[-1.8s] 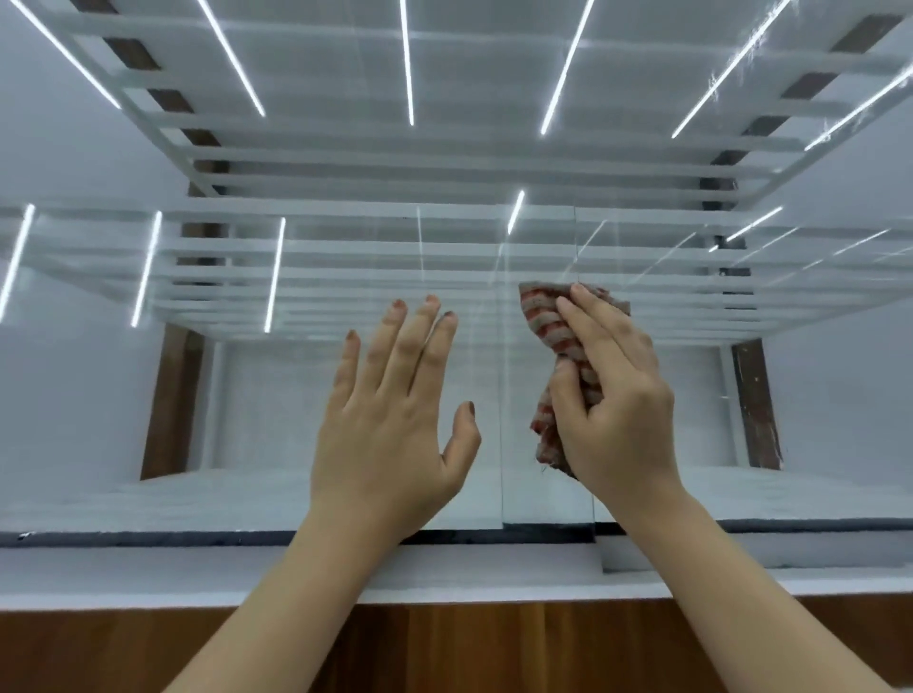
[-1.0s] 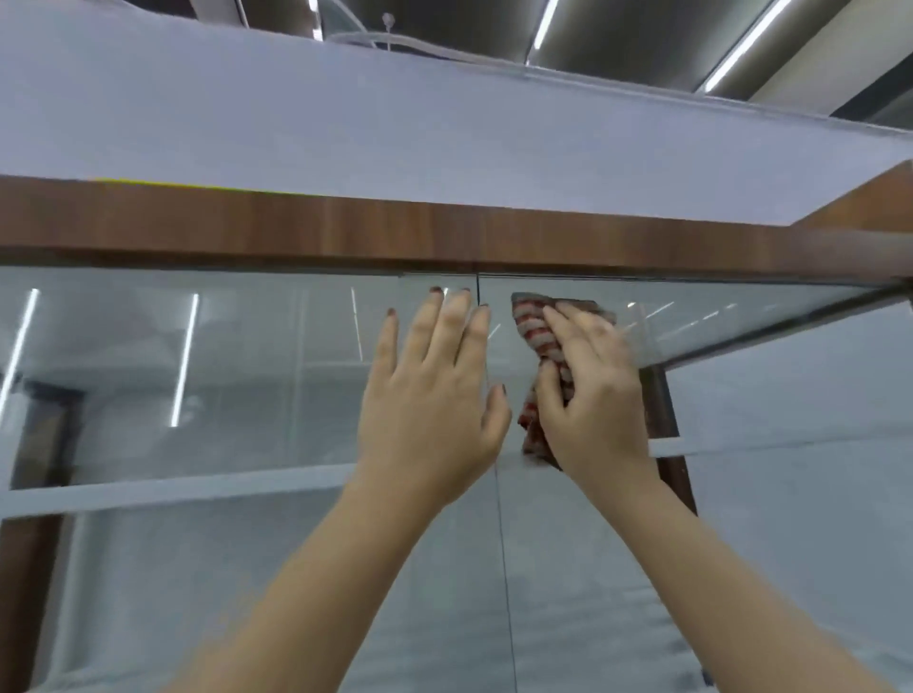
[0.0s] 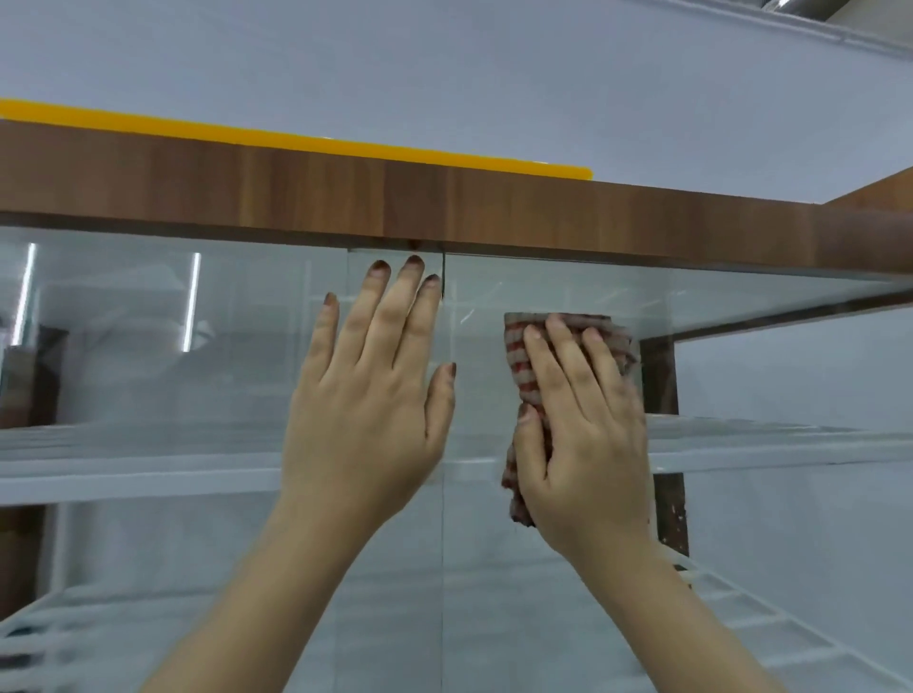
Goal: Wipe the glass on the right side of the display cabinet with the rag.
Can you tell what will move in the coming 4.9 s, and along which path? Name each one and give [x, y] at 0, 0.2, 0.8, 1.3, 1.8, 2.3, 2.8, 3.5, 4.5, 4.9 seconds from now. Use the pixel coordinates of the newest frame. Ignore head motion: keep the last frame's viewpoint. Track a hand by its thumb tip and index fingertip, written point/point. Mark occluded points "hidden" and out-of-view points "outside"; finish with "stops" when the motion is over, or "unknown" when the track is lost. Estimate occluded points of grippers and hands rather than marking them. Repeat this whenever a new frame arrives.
red and grey striped rag: [561, 407] [528, 370] [571, 371] [622, 407] [713, 397] [782, 399] [813, 387] [822, 378] outside outside
left hand: [441, 355]/[417, 273] [441, 358]/[417, 277] [442, 361]/[418, 277] [441, 357]/[414, 276] [581, 399]/[553, 318] [583, 399]/[552, 318] [584, 398]/[554, 316] [729, 402]/[692, 321] [722, 405]/[680, 327] [724, 408]/[684, 329]
right hand: [531, 400]/[537, 325] [502, 364]/[501, 290] [549, 364]/[552, 292] [594, 401]/[600, 329] [690, 393]/[693, 325] [755, 397]/[761, 332] [793, 381]/[790, 317] [802, 371]/[798, 309] [910, 383]/[901, 326] outside

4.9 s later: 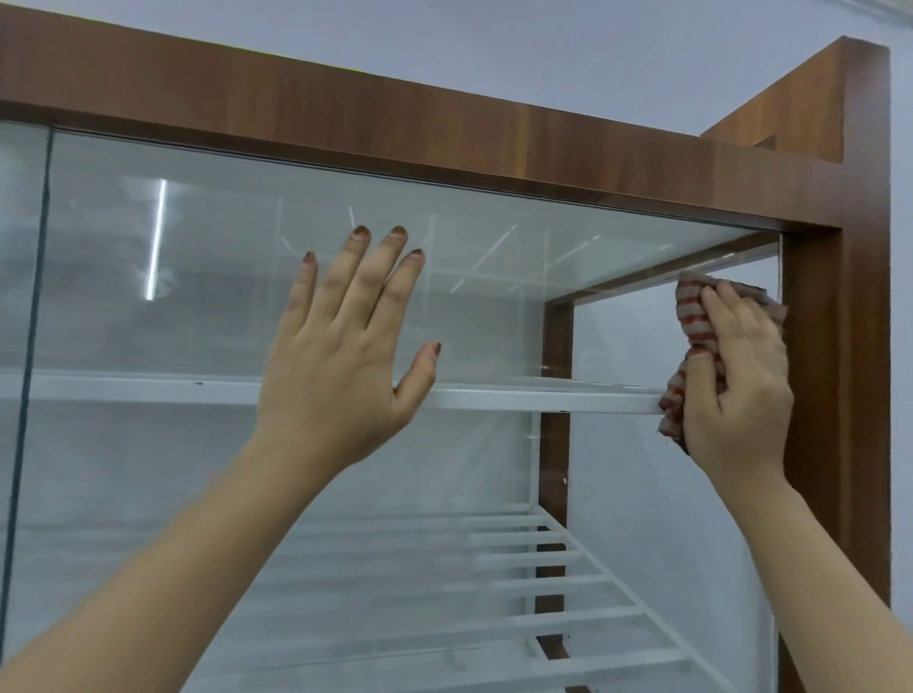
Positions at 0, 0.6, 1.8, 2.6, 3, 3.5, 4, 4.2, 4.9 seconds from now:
red and grey striped rag: [718, 357] [200, 449] [152, 459] [276, 484] [367, 472] [403, 470] [419, 462] [476, 493] [529, 517]
left hand: [430, 340]/[404, 251] [82, 428]/[71, 319] outside [9, 485]/outside [204, 495]/[178, 386] [210, 496]/[174, 385] [208, 493]/[171, 385] [213, 490]/[172, 384] [413, 479]/[393, 385]
right hand: [708, 343]/[713, 295] [202, 445]/[190, 364] [126, 452]/[129, 364] [255, 472]/[266, 395] [347, 458]/[359, 382] [380, 458]/[394, 384] [393, 454]/[403, 380] [450, 482]/[464, 411] [497, 505]/[501, 433]

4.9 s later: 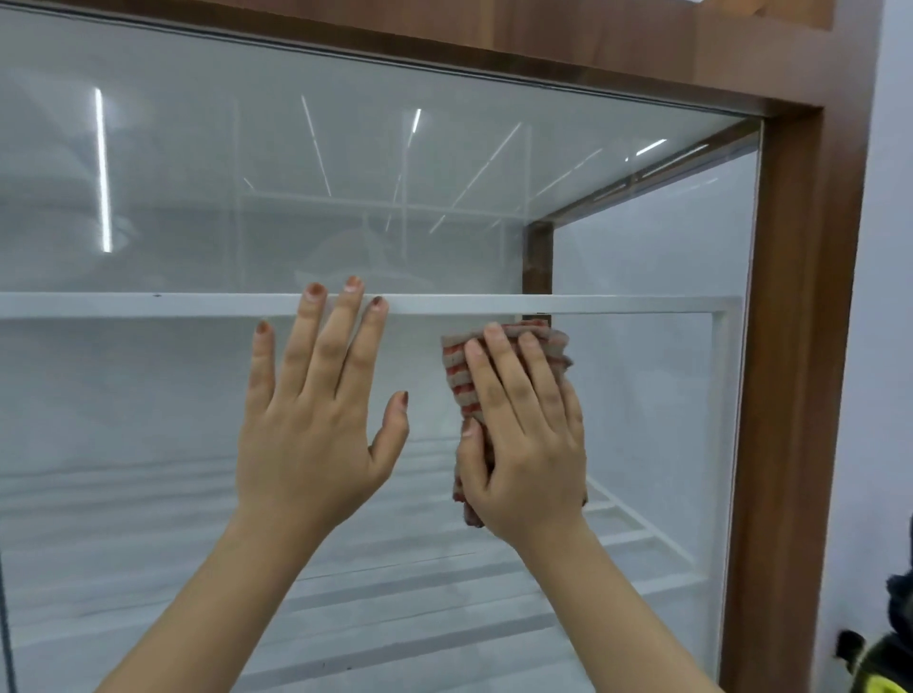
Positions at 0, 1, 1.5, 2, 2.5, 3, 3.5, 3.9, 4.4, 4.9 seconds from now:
red and grey striped rag: [506, 414] [609, 391] [669, 389] [701, 399] [537, 487] [122, 620] [145, 591] [120, 610] [123, 602] [171, 610]
left hand: [392, 386]/[364, 293] [452, 397]/[438, 304] [484, 398]/[472, 309] [487, 397]/[473, 311] [403, 473]/[394, 381] [4, 622]/outside [23, 609]/outside [21, 607]/outside [14, 608]/outside [13, 607]/outside
right hand: [476, 406]/[477, 337] [580, 381]/[594, 314] [638, 377]/[659, 317] [680, 382]/[705, 327] [526, 465]/[527, 406] [118, 613]/[112, 535] [121, 572]/[125, 498] [93, 595]/[97, 517] [99, 589]/[92, 514] [151, 594]/[140, 524]

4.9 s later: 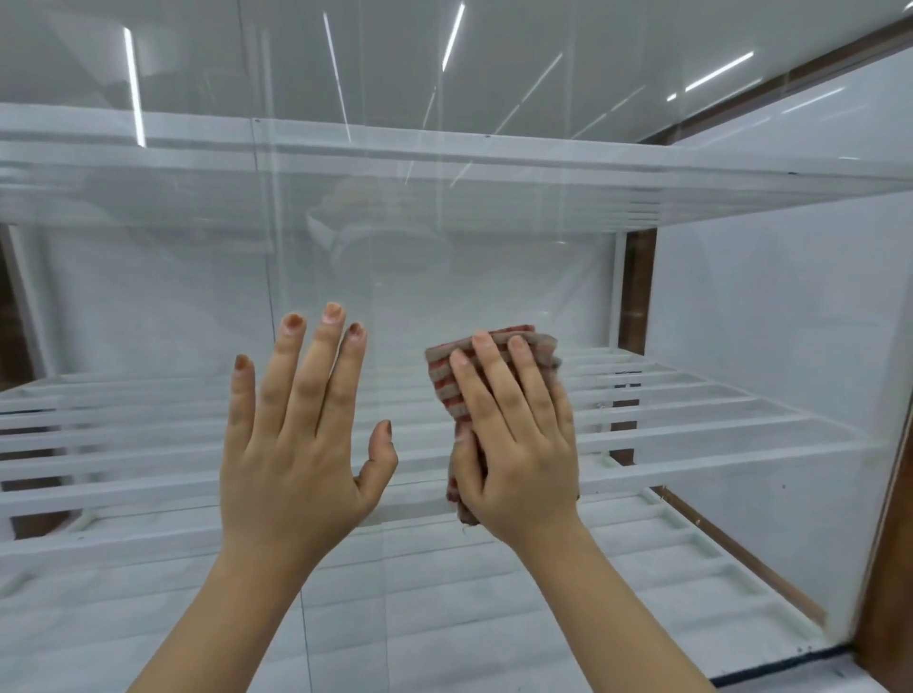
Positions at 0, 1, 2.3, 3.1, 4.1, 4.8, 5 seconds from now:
red and grey striped rag: [494, 417] [686, 407] [753, 404] [865, 381] [810, 473] [480, 590] [478, 589]
left hand: [374, 408]/[342, 318] [545, 403]/[528, 321] [597, 399]/[581, 323] [693, 393]/[691, 321] [609, 465]/[612, 395] [388, 599]/[352, 531] [387, 600]/[349, 531]
right hand: [467, 409]/[462, 347] [660, 397]/[683, 340] [721, 393]/[737, 337] [845, 368]/[863, 318] [820, 462]/[818, 421] [454, 577]/[453, 530] [451, 575]/[443, 528]

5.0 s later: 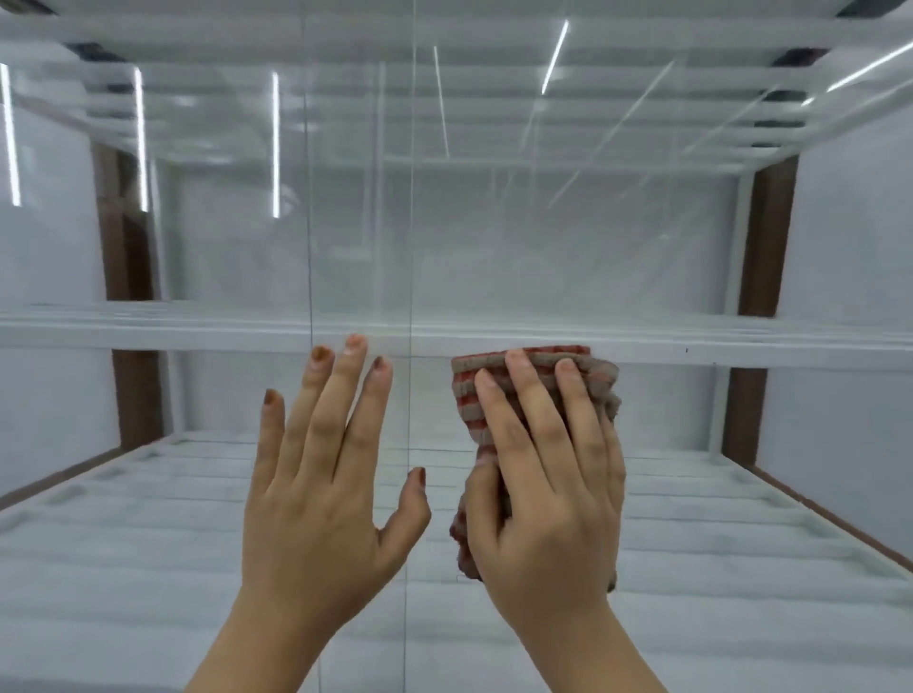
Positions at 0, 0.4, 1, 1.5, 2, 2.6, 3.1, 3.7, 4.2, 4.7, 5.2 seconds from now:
red and grey striped rag: [532, 454] [529, 472] [580, 429] [560, 447] [589, 523] [712, 535] [815, 598] outside outside outside outside
left hand: [414, 459]/[372, 347] [417, 481]/[386, 371] [416, 495]/[382, 385] [417, 500]/[380, 387] [421, 502]/[382, 385] [633, 533]/[595, 412] [627, 526]/[588, 411] [625, 523]/[588, 409] [800, 555]/[769, 437] stops
right hand: [496, 436]/[490, 367] [482, 478]/[501, 371] [545, 432]/[553, 331] [517, 451]/[524, 354] [544, 524]/[543, 431] [680, 533]/[681, 437] [779, 583]/[792, 499] [901, 571]/outside [892, 598]/outside outside outside

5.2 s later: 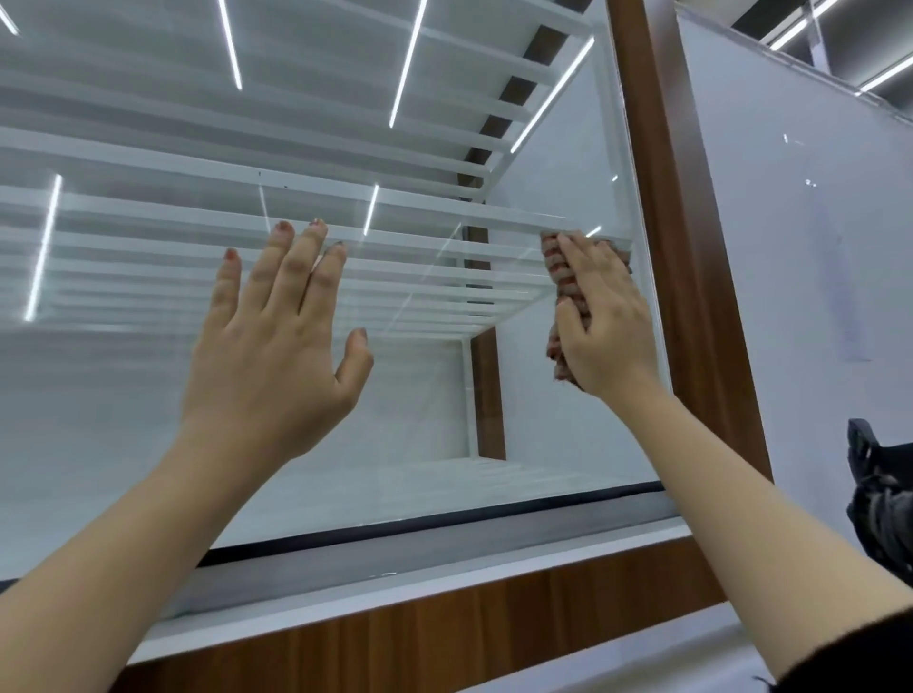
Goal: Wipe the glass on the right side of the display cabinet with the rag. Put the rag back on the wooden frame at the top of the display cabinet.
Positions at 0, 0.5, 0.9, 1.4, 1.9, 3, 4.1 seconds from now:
red and grey striped rag: [582, 306] [578, 393] [527, 402] [456, 378] [400, 370] [303, 440] [385, 421]
left hand: [360, 328]/[330, 240] [359, 324]/[329, 239] [357, 321]/[328, 233] [269, 351]/[242, 259] [267, 352]/[240, 258] [273, 407]/[297, 351] [314, 440]/[311, 388]
right hand: [565, 291]/[569, 234] [545, 379]/[559, 315] [501, 393]/[506, 322] [421, 369]/[438, 295] [368, 358]/[388, 282] [304, 475]/[289, 420] [415, 449]/[429, 398]

